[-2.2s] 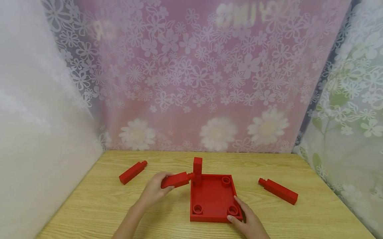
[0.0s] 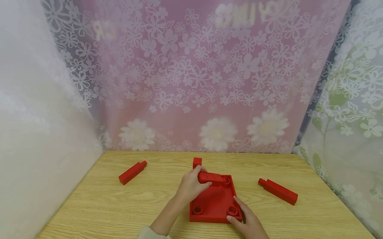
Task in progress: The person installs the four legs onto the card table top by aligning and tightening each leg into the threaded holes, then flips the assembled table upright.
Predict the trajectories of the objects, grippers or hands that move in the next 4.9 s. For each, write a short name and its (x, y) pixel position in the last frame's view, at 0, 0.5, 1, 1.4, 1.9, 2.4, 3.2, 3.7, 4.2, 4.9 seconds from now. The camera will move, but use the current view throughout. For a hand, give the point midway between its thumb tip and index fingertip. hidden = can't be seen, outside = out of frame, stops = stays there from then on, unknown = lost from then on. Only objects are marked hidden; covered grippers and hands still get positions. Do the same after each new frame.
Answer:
red square table leg: (212, 178) (212, 172) (219, 165) (224, 163) (226, 166) (228, 169) stops
left hand: (213, 177) (219, 169) (225, 159) (230, 156) (233, 159) (236, 160) (235, 161) (233, 161) (235, 161) (237, 160)

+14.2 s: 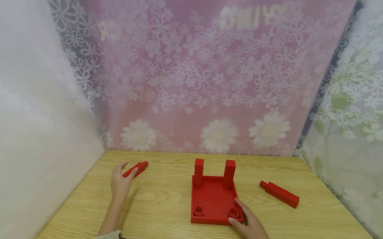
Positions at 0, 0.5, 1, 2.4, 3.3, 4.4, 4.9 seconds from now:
red square table leg: (134, 172) (133, 172) (135, 171) (139, 173) (153, 171) (173, 180) (178, 185)
left hand: (138, 165) (133, 173) (135, 173) (140, 175) (153, 173) (171, 179) (177, 183)

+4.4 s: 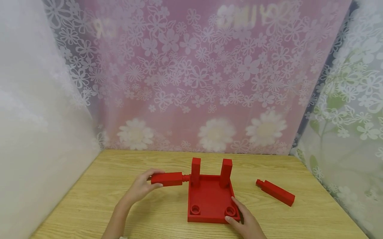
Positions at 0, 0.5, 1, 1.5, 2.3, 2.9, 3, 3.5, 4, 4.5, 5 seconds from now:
red square table leg: (169, 179) (174, 184) (179, 189) (183, 189) (190, 194) (195, 197) stops
left hand: (168, 178) (173, 182) (180, 183) (185, 180) (199, 184) (206, 188) (207, 188) (208, 190) (208, 191) (204, 188) (202, 189)

